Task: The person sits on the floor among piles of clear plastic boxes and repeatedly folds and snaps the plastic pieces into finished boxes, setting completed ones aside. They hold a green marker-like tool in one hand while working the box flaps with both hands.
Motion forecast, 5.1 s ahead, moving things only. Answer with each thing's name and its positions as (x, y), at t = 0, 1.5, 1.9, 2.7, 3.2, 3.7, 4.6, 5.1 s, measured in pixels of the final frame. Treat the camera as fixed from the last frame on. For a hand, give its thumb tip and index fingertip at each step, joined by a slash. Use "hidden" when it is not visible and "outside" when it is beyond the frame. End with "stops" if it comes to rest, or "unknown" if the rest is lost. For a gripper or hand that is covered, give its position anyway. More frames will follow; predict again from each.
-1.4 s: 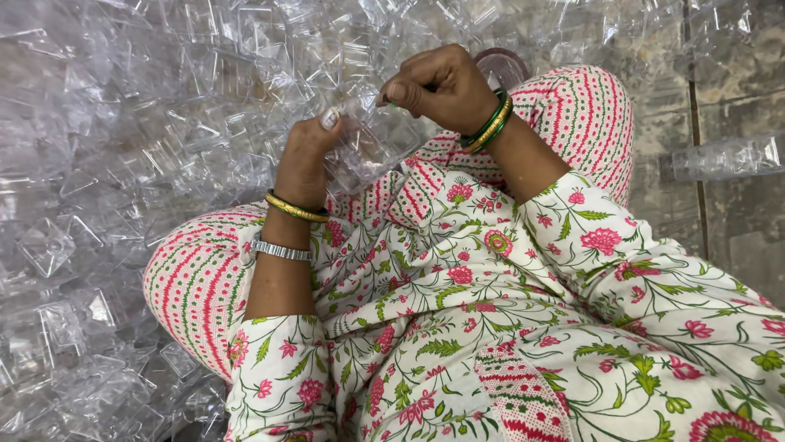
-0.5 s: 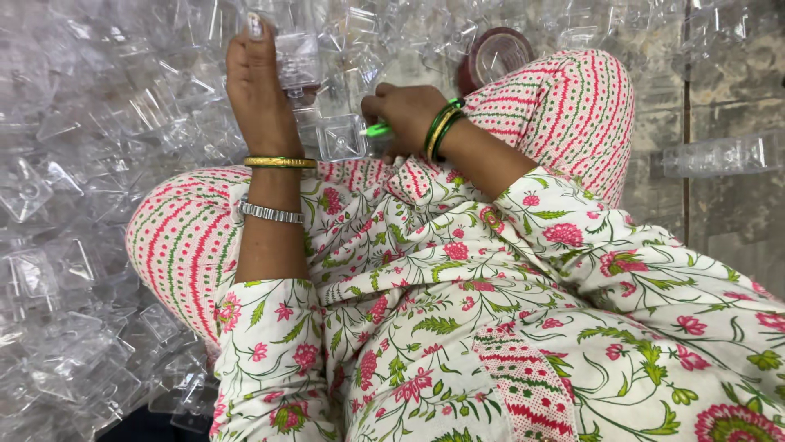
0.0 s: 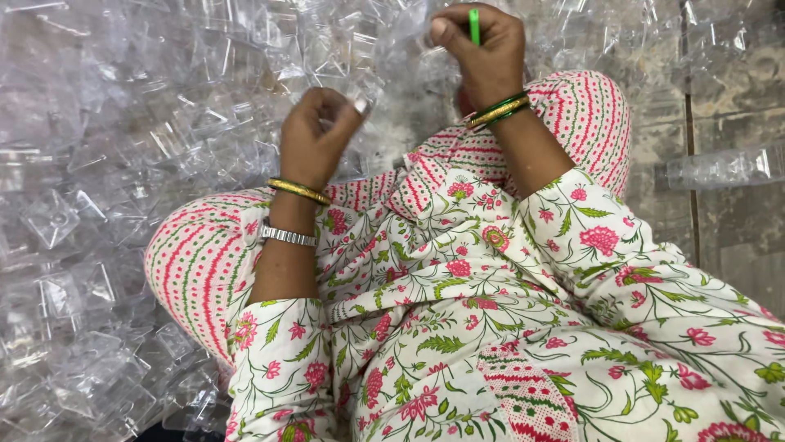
green-handled cutter: (475, 29) (407, 65) (390, 85) (406, 87) (387, 112) (427, 42) (452, 79) (428, 89)
stack of clear plastic boxes: (358, 108) (344, 83) (346, 102) (338, 99) (333, 100) (371, 112) (381, 116) (370, 116)
left hand: (359, 106)/(345, 106) (361, 115)/(308, 54) (356, 130)/(315, 66) (352, 121)/(302, 59) (349, 120)/(299, 59) (386, 143)/(348, 78) (391, 148)/(365, 86) (389, 145)/(353, 81)
right hand: (433, 33)/(434, 30) (412, 48)/(405, 72) (393, 77)/(392, 94) (405, 59)/(399, 93) (382, 91)/(383, 119) (441, 31)/(428, 45) (461, 44)/(442, 76) (390, 115)/(411, 112)

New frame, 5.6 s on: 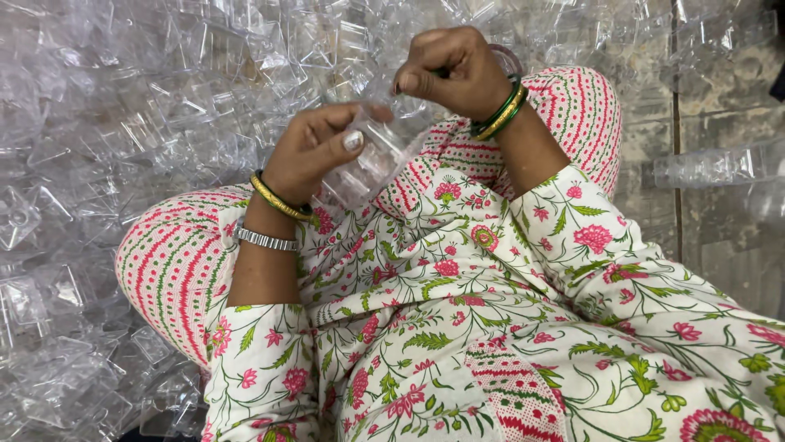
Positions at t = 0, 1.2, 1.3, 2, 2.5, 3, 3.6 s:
green-handled cutter: (439, 72) (475, 28) (462, 53) (422, 59) (401, 84) (400, 88) (398, 92)
stack of clear plastic boxes: (365, 153) (340, 119) (352, 119) (352, 118) (348, 126) (351, 141) (327, 102)
left hand: (362, 142)/(382, 117) (305, 80)/(343, 80) (313, 81)/(350, 81) (328, 98)/(348, 88) (318, 100)/(346, 101) (328, 120)/(346, 122) (311, 77)/(316, 94)
right hand: (401, 86)/(406, 88) (432, 15)/(420, 8) (415, 65)/(408, 72) (402, 77)/(399, 65) (373, 96)/(379, 76) (394, 91)/(403, 107) (392, 111)/(383, 92)

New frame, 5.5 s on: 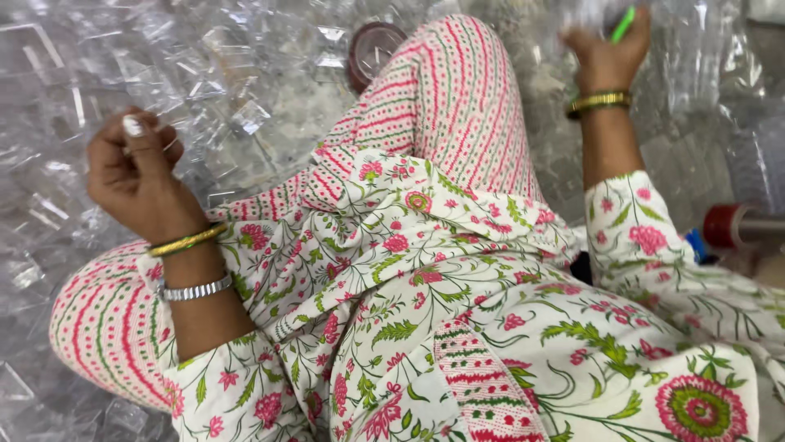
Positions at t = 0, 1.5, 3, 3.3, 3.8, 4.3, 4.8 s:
green-handled cutter: hidden (279, 67) (296, 42) (264, 62) (272, 47) (253, 80) (289, 98)
stack of clear plastic boxes: hidden (174, 96) (198, 104) (222, 94) (183, 92) (197, 97) (185, 106)
left hand: (130, 121)/(139, 120) (193, 89)/(183, 90) (230, 120)/(165, 67) (247, 126)/(191, 63) (229, 106)/(148, 58) (224, 109)/(142, 57) (218, 109)/(143, 93)

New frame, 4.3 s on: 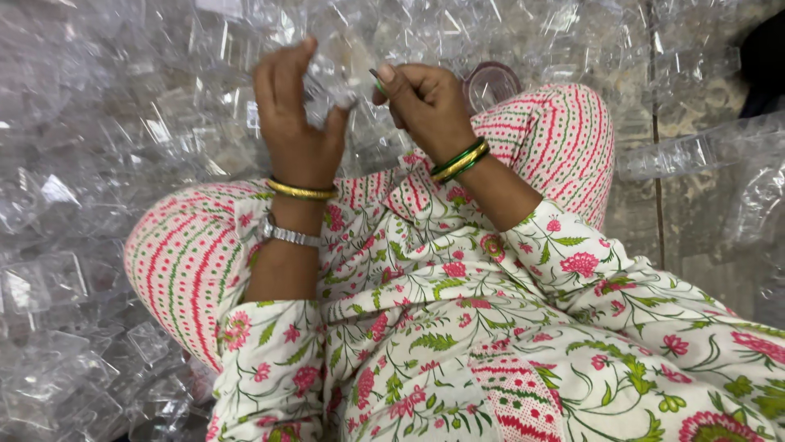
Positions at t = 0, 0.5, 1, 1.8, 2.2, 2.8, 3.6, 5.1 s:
green-handled cutter: (381, 85) (387, 105) (451, 60) (401, 95) (460, 44) (436, 63) (439, 49) (456, 63)
stack of clear plastic boxes: (331, 83) (306, 83) (356, 106) (343, 96) (370, 101) (365, 104) (341, 100) (373, 97)
left hand: (344, 100)/(309, 36) (331, 96)/(278, 60) (373, 137)/(337, 68) (372, 122)/(328, 66) (383, 135)/(344, 82) (381, 132)/(342, 81) (364, 123)/(321, 75) (372, 134)/(338, 75)
right hand: (387, 69)/(382, 106) (376, 122)/(379, 95) (405, 77)/(405, 64) (387, 110)/(399, 93) (436, 52)/(428, 44) (423, 81)/(440, 80) (413, 67)/(417, 53) (416, 58)/(414, 44)

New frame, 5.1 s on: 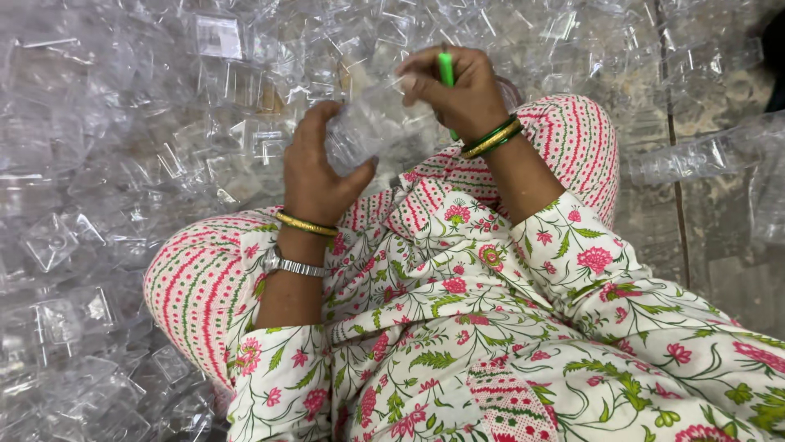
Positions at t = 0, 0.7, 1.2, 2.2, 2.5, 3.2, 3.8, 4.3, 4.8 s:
green-handled cutter: (448, 83) (433, 99) (412, 97) (406, 121) (427, 127) (416, 126) (419, 134) (415, 129) (407, 126)
stack of clear plastic boxes: (368, 123) (317, 129) (289, 113) (345, 104) (383, 94) (368, 105) (389, 119) (381, 105) (361, 101)
left hand: (369, 158)/(333, 105) (317, 152)/(298, 93) (314, 137)/(268, 86) (359, 137)/(317, 81) (347, 131)/(363, 124) (366, 165)/(363, 153) (366, 166)/(367, 158) (364, 155)/(370, 145) (350, 149)/(355, 138)
right hand: (408, 82)/(406, 69) (406, 85)/(391, 50) (377, 138)/(378, 76) (378, 148)/(371, 96) (418, 133)/(392, 94) (414, 144)/(381, 113) (424, 148)/(380, 115) (411, 140)/(385, 122) (386, 139)/(383, 117)

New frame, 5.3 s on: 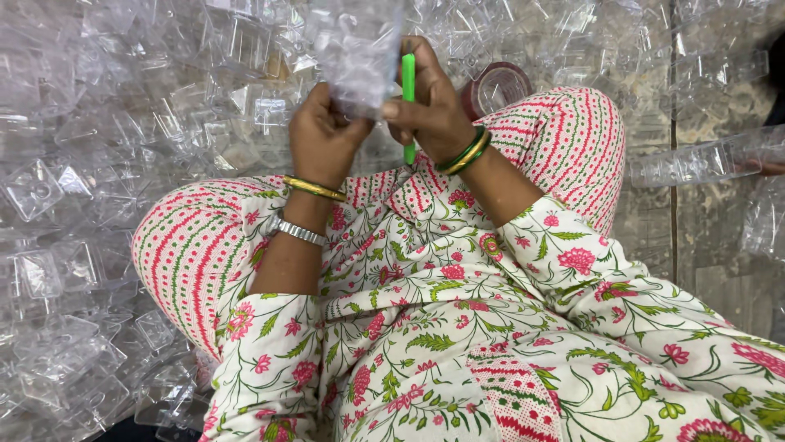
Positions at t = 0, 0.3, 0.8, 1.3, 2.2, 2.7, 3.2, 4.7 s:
green-handled cutter: (408, 104) (422, 93) (422, 111) (417, 112) hidden hidden (562, 46) (434, 111)
stack of clear plastic boxes: (357, 55) (397, 93) (376, 97) (371, 89) (362, 90) (323, 91) (345, 86) (425, 58)
left hand: (372, 116)/(357, 100) (368, 137)/(368, 127) (361, 142)/(368, 132) (360, 136)/(367, 124) (356, 131)/(354, 117) (345, 136)/(343, 122) (355, 143)/(360, 128) (373, 119)/(375, 124)
right hand: (389, 109)/(390, 50) (404, 123)/(398, 59) (395, 136)/(377, 82) (385, 138)/(373, 72) unknown

